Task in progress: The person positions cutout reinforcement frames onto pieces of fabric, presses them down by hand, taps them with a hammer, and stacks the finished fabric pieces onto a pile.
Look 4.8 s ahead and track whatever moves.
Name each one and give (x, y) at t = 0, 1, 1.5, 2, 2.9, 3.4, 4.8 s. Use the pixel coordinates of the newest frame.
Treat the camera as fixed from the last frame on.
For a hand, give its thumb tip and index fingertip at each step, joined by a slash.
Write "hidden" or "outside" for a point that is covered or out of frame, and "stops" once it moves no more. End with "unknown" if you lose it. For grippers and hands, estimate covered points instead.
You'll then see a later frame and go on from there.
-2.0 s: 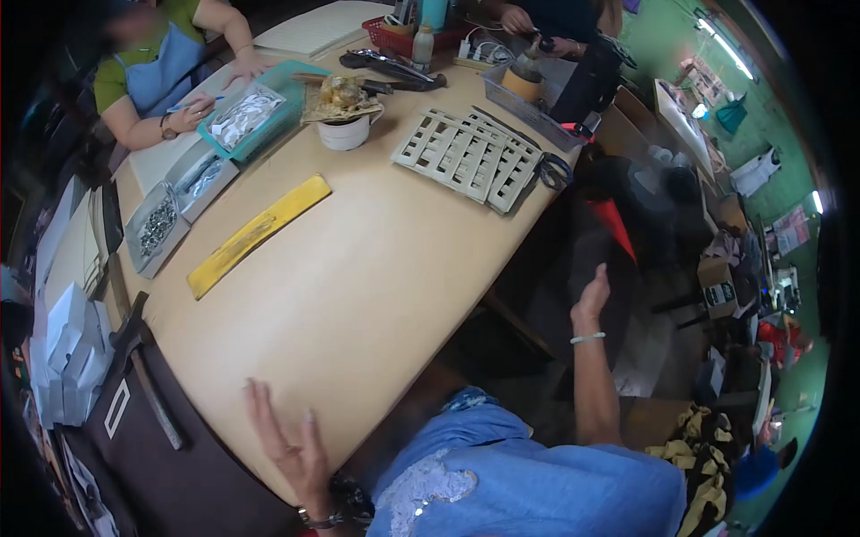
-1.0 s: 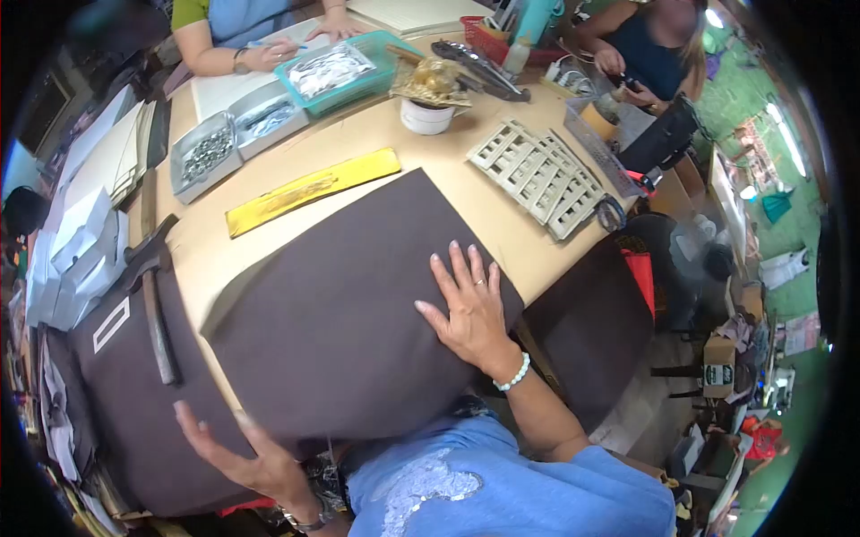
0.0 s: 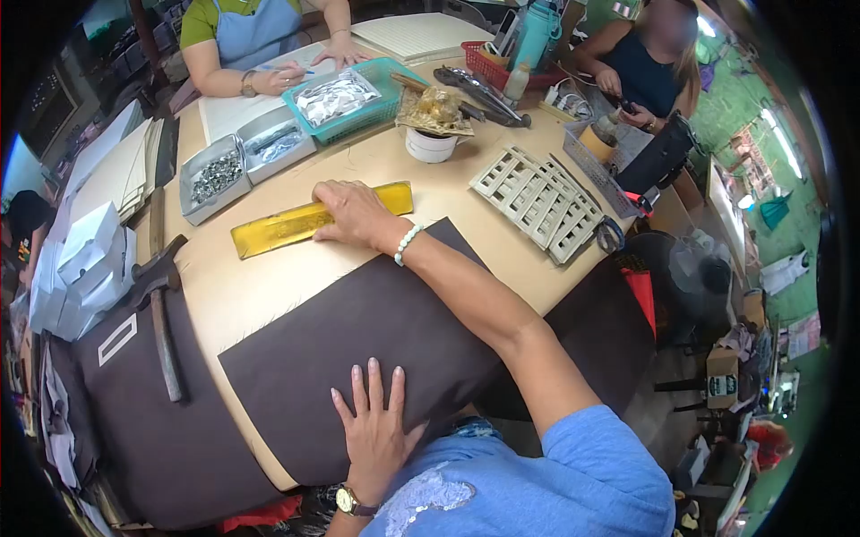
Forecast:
yellow template strip: (320, 219) (357, 318) (355, 318) (341, 314) (332, 306) stops
left hand: (422, 427)/(397, 371) (303, 369)/(261, 337) (292, 370)/(257, 346) (287, 375)/(259, 353) (289, 374)/(267, 352) stops
right hand: (314, 236)/(321, 204) (424, 269)/(439, 245) (437, 266)/(450, 247) (439, 268)/(443, 252) (428, 277)/(427, 259) (428, 276)/(426, 257) (421, 280)/(423, 259)

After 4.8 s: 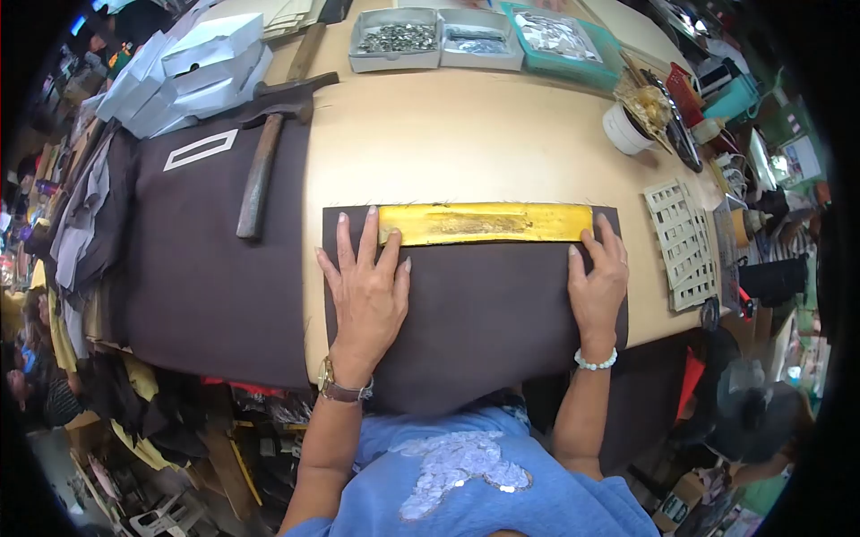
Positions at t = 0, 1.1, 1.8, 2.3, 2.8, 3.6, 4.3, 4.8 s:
yellow template strip: (485, 223) (507, 223) (506, 222) (527, 224) stops
cream cutout reinforcement frame: hidden hidden hidden hidden hidden (704, 298) (732, 328) (752, 333)
left hand: (399, 265)/(392, 232) (410, 254)/(435, 222) (409, 257)/(431, 222) (453, 239)/(462, 208) (679, 297)/(690, 272) (706, 264)/(707, 231) (709, 247)/(699, 200) (717, 215)/(702, 184)
right hand: (578, 250)/(587, 232) (704, 254)/(712, 246) (712, 260)/(719, 247) (722, 266)/(724, 249) (720, 276)/(730, 259) (730, 289)/(733, 285) (722, 381)/(730, 378) (733, 380)/(743, 370)

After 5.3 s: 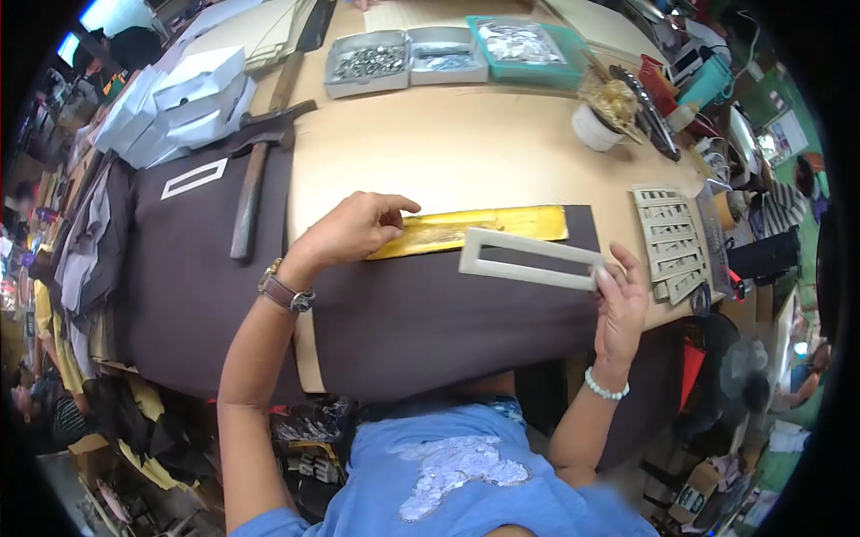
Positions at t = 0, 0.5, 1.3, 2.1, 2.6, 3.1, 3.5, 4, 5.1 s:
yellow template strip: (465, 228) (457, 230) (466, 230) (470, 229) (470, 225) (470, 225) (470, 225) (469, 222) (501, 131)
dark brown fabric piece: (457, 309) (457, 309) (457, 309) (457, 309) (457, 309) (457, 309) (457, 309) (457, 309) (174, 354)
cream cutout reinforcement frame: (532, 260) (472, 270) (467, 267) (464, 267) (471, 265) (472, 265) (472, 266) (467, 267) (107, 345)
left hand: (400, 229)/(417, 208) (393, 262)/(407, 200) (398, 268)/(414, 205) (399, 267)/(416, 229) (379, 300)/(411, 276) (375, 298)/(416, 279) (384, 298)/(412, 274) (377, 322)/(355, 279) (89, 463)/(54, 442)
right hand: (602, 268)/(613, 243) (528, 254)/(539, 231) (533, 256)/(550, 234) (526, 262)/(524, 256) (395, 308)/(412, 258) (532, 267)/(553, 231) (508, 301)/(509, 264) (514, 249)/(519, 214) (283, 231)/(310, 217)

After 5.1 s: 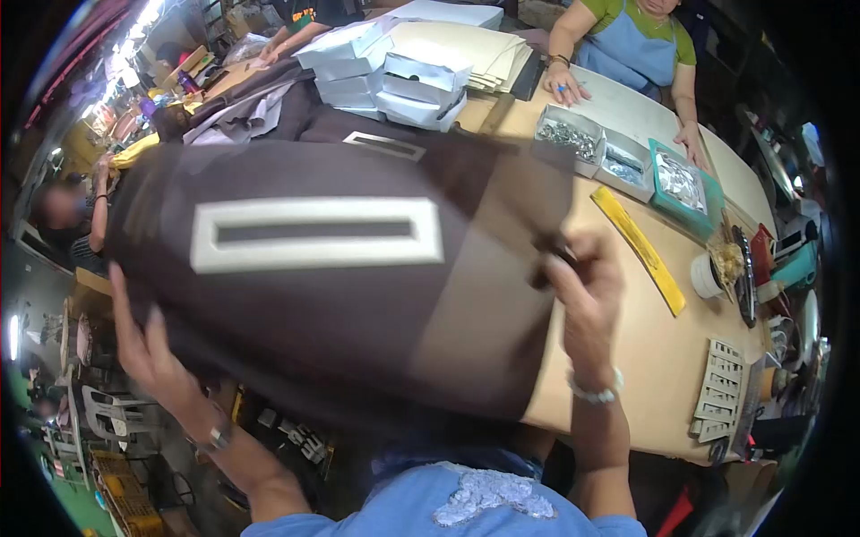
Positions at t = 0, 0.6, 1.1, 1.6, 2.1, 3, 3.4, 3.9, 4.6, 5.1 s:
dark brown fabric piece: (343, 282) (363, 259) (367, 231) (354, 233) stops
dark brown fabric piece: (632, 504) (632, 504) (632, 504) (632, 504) (632, 504) (632, 504) (632, 504) (634, 515) (640, 387) (581, 339)
cream cutout reinforcement frame: (317, 234) (363, 155) (382, 146) stops
dark-handled claw hammer: hidden hidden hidden (471, 163) (477, 201) (444, 194) stops
left hand: (151, 313)/(116, 265) (298, 161)/(277, 141) (365, 148)/(349, 132) (404, 146)/(384, 132) (417, 152)/(382, 134) (418, 152)/(383, 133) (385, 151)/(390, 131) (422, 147)/(416, 114) (576, 393)/(576, 349) (523, 324)/(520, 270)
right hand: (547, 254)/(571, 256) (459, 210)/(466, 192) (462, 186)/(473, 169) (482, 184)/(488, 165) (467, 171)/(505, 147) (434, 183)/(457, 169) (600, 389)/(630, 373) (641, 478)/(650, 481) (664, 332)/(650, 300) (618, 391)/(646, 371)

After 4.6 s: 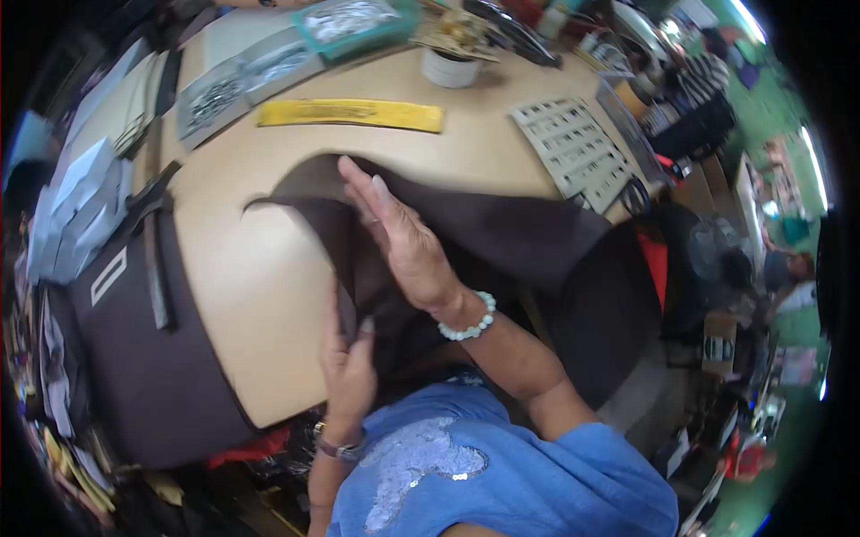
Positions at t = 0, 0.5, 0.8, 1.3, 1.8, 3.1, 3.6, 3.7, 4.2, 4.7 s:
yellow template strip: (351, 113) (351, 113) (351, 113) (328, 103) (333, 225) (322, 214) (323, 212) (324, 213) (324, 211) (332, 207)
dark brown fabric piece: (430, 255) (356, 259) (365, 271) (379, 282) stops
left hand: (371, 323)/(334, 281) (252, 325)/(190, 301) (423, 342)/(385, 282) (432, 356)/(393, 301) (364, 322)/(313, 276) (272, 290)/(245, 267) (272, 291)/(244, 267) (272, 291)/(244, 265) (266, 287)/(240, 261) (272, 270)/(265, 245)
right hand: (377, 187)/(345, 167) (433, 264)/(447, 216) (432, 212)/(449, 191) (327, 97)/(334, 87) (390, 184)/(396, 167) (432, 200)/(425, 177) (431, 200)/(425, 176) (431, 202)/(425, 177) (423, 196)/(427, 179) (547, 183)/(552, 164)

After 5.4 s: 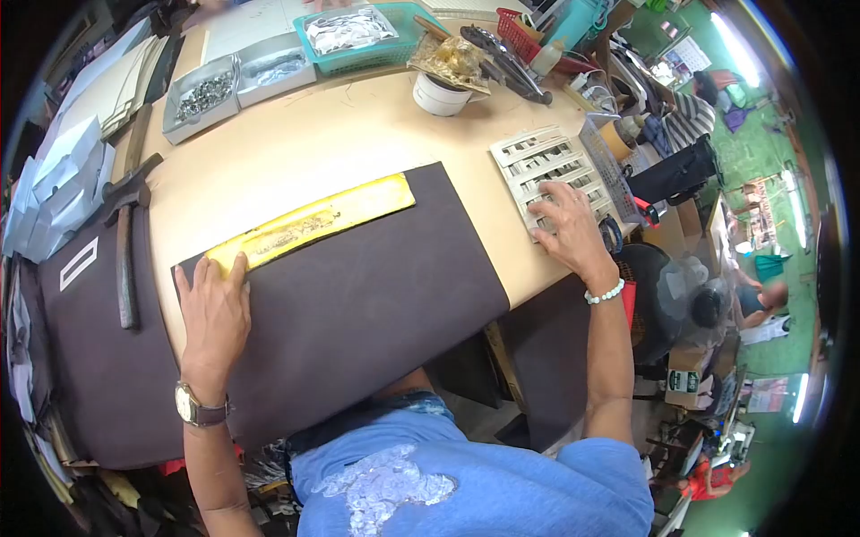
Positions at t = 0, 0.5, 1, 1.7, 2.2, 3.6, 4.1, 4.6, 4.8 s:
yellow template strip: (310, 223) (310, 223) (309, 222) (308, 222) (304, 225) (290, 227) stops
cream cutout reinforcement frame: (575, 212) (592, 215) (587, 206) (580, 262) (394, 247) (308, 261) stops
left hand: (239, 287)/(236, 255) (240, 285)/(236, 254) (241, 285)/(236, 256) (241, 274)/(239, 260) (236, 269)/(235, 269) (243, 285)/(229, 255) stops
right hand: (539, 230)/(538, 210) (537, 225)/(544, 218) (534, 217)/(537, 215) (566, 197)/(567, 191) (484, 249)/(467, 245) (373, 227)/(378, 207) (373, 234)/(387, 209) stops

